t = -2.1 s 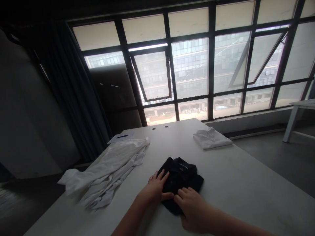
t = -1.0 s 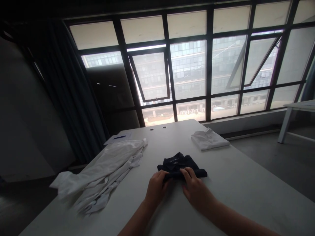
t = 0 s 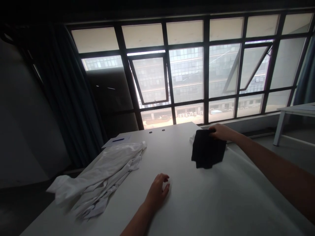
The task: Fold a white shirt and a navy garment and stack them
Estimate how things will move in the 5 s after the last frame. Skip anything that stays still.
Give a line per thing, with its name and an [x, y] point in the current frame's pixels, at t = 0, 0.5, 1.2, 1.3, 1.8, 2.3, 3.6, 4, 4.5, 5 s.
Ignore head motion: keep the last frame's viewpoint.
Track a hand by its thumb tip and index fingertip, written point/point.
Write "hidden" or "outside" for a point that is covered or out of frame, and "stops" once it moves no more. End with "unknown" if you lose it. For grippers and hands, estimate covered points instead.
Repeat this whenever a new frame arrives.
navy collared shirt: [208, 149] [208, 140] [207, 139] [207, 138] [206, 151] [208, 152] [204, 135] [205, 138] [205, 139] [210, 138]
folded white shirt: [192, 140] [192, 140] [192, 140] [192, 140] [192, 140] [192, 140] [192, 140] [192, 140] [207, 146] [211, 147]
right hand: [209, 134]/[208, 134] [210, 149]/[209, 144] [208, 146]/[206, 142] [208, 142]/[207, 140] [206, 160]/[205, 157] [215, 159]/[212, 156] [211, 140]/[209, 137] [208, 146]/[207, 143] [195, 151]/[197, 145] [205, 149]/[204, 145]

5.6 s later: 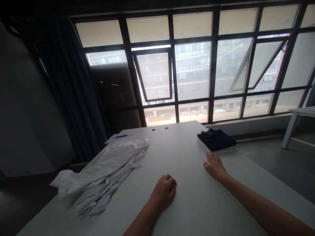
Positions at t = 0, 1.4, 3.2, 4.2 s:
loose white shirt: [103, 165] [103, 167] [175, 198] [184, 188]
left hand: [174, 187]/[177, 187] [102, 160]/[100, 161] [189, 195]/[186, 184] [130, 156]/[128, 157]
right hand: [207, 163]/[207, 154] [199, 182]/[194, 173] [192, 187]/[188, 183] [229, 143]/[232, 143]

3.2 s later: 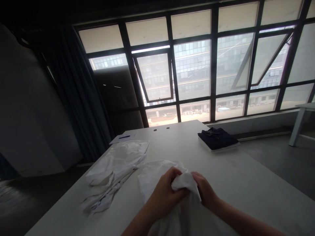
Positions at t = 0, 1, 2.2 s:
loose white shirt: [172, 193] [180, 183] [191, 195]
left hand: [184, 190]/[182, 180] [130, 155]/[129, 156] [165, 212]/[166, 186]
right hand: [189, 183]/[186, 180] [224, 141]/[228, 141] [197, 166]/[187, 160]

